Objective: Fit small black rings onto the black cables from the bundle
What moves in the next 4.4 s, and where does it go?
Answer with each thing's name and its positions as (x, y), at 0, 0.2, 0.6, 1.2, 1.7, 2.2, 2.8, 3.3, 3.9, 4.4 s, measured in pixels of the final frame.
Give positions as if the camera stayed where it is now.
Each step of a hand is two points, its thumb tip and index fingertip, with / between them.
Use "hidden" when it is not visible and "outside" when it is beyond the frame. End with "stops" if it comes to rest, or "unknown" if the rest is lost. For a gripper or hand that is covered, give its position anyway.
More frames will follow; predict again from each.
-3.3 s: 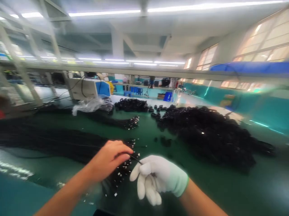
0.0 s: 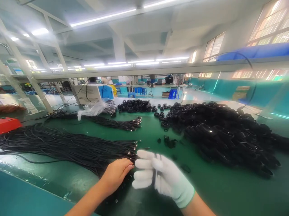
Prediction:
black USB cable: (154, 174) (154, 168) (146, 194) (148, 174) (140, 193) (152, 166) (136, 188) (139, 198) (148, 190) (136, 191)
left hand: (133, 165)/(133, 173) (136, 181)/(136, 188) (142, 171)/(141, 171) (141, 183)/(138, 189) (132, 168)/(131, 176) (138, 178)/(139, 187) (136, 182)/(133, 178) (136, 183)/(132, 184) (57, 206)/(62, 206) (68, 195)/(76, 193)
right hand: (156, 161)/(144, 158) (153, 154)/(145, 153) (143, 185)/(128, 186) (142, 167)/(137, 162) (138, 182)/(129, 177) (153, 151)/(146, 147) (132, 186)/(128, 182) (136, 191)/(126, 196) (143, 191)/(126, 182) outside

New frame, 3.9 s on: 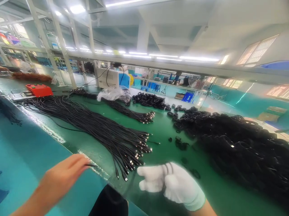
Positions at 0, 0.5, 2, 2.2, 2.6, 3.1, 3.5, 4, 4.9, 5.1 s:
black USB cable: (164, 179) (162, 176) (168, 179) (147, 199) (164, 193) (149, 212) (160, 180) (147, 207) outside (149, 203)
left hand: (84, 165)/(86, 166) (95, 159)/(100, 160) unknown
right hand: (166, 178)/(147, 165) outside (164, 164)/(153, 165) (153, 194)/(129, 189) (169, 179)/(155, 174) (153, 214)/(139, 203) (162, 171)/(156, 164) (155, 198)/(149, 194) outside/(141, 205) (154, 190)/(145, 178)

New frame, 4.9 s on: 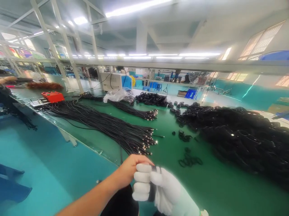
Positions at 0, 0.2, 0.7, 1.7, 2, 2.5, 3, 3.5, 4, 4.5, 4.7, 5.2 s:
black USB cable: (153, 186) (157, 177) (159, 175) (151, 185) (150, 181) (147, 179) (145, 180) (149, 183) (149, 172) (155, 159) (158, 159) (158, 163)
left hand: (149, 166)/(153, 172) (143, 175)/(146, 186) (152, 175)/(148, 179) (148, 168)/(150, 170) (143, 171)/(148, 169) (141, 172)/(144, 171) (140, 173)/(145, 171) (144, 173)/(155, 171) (145, 160)/(155, 162) (149, 152)/(156, 149) (153, 150)/(155, 148) (156, 155)/(155, 154)
right hand: (154, 178)/(150, 175) (160, 163)/(152, 158) (158, 166)/(149, 160) (150, 179)/(143, 180) (148, 178)/(138, 184) (143, 188)/(134, 198) (141, 193)/(136, 200) (144, 198)/(140, 203) (158, 170)/(151, 159) (150, 164)/(143, 159) (155, 158)/(147, 155) (153, 161)/(148, 159)

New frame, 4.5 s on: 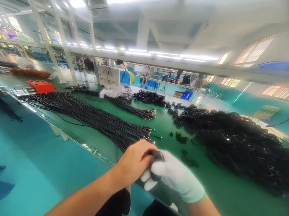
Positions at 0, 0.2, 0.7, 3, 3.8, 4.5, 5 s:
black USB cable: (157, 164) (160, 164) (159, 167) (179, 147) (165, 153) (180, 150) (170, 147)
left hand: (150, 155)/(158, 153) (154, 154)/(156, 151) (156, 159)/(155, 157) (163, 163)/(162, 165) (164, 165)/(163, 156) (171, 137)/(173, 135) (171, 139)/(174, 136)
right hand: (152, 170)/(143, 164) (157, 163)/(147, 159) (155, 166)/(148, 163) (178, 159)/(170, 149) (161, 159)/(162, 138) (179, 157)/(169, 136) (175, 140)/(163, 145)

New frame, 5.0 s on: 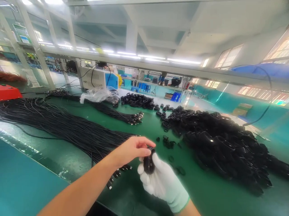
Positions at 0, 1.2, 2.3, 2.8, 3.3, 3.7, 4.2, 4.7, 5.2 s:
black USB cable: (149, 161) (144, 164) (170, 138) (179, 124) hidden hidden hidden hidden hidden
black USB cable: hidden hidden hidden hidden hidden (94, 137) (118, 119) (145, 162) (157, 159)
left hand: (150, 152)/(155, 146) (137, 155)/(145, 156) (127, 151)/(129, 150) unknown
right hand: (155, 152)/(142, 159) (141, 174)/(138, 157) (168, 141)/(171, 131) (175, 123)/(177, 122) (161, 138)/(162, 132) (127, 167)/(128, 157) (152, 137)/(142, 138) (143, 164)/(130, 177) (154, 164)/(141, 175)

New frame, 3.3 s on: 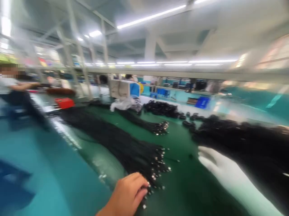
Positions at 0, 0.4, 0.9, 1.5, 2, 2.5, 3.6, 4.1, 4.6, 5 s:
black USB cable: hidden (124, 145) (153, 132) (189, 188) (202, 187) (210, 191) (198, 215) (198, 191) (190, 212) (192, 188)
left hand: (139, 184)/(143, 185) (121, 145)/(123, 146) (135, 124)/(137, 120) (184, 181)/(185, 188) (183, 167)/(186, 172) (181, 212)/(178, 215) (190, 187)/(184, 182) (173, 199)/(173, 208) (172, 173)/(171, 182) (178, 200)/(175, 207)
right hand: (198, 157)/(197, 149) (163, 187)/(160, 173) (193, 157)/(179, 156) (187, 191)/(174, 204) (203, 195)/(187, 205) (212, 166)/(207, 171) (207, 214)/(179, 206) (204, 178)/(198, 178) (203, 204)/(183, 191) (192, 176)/(185, 170)

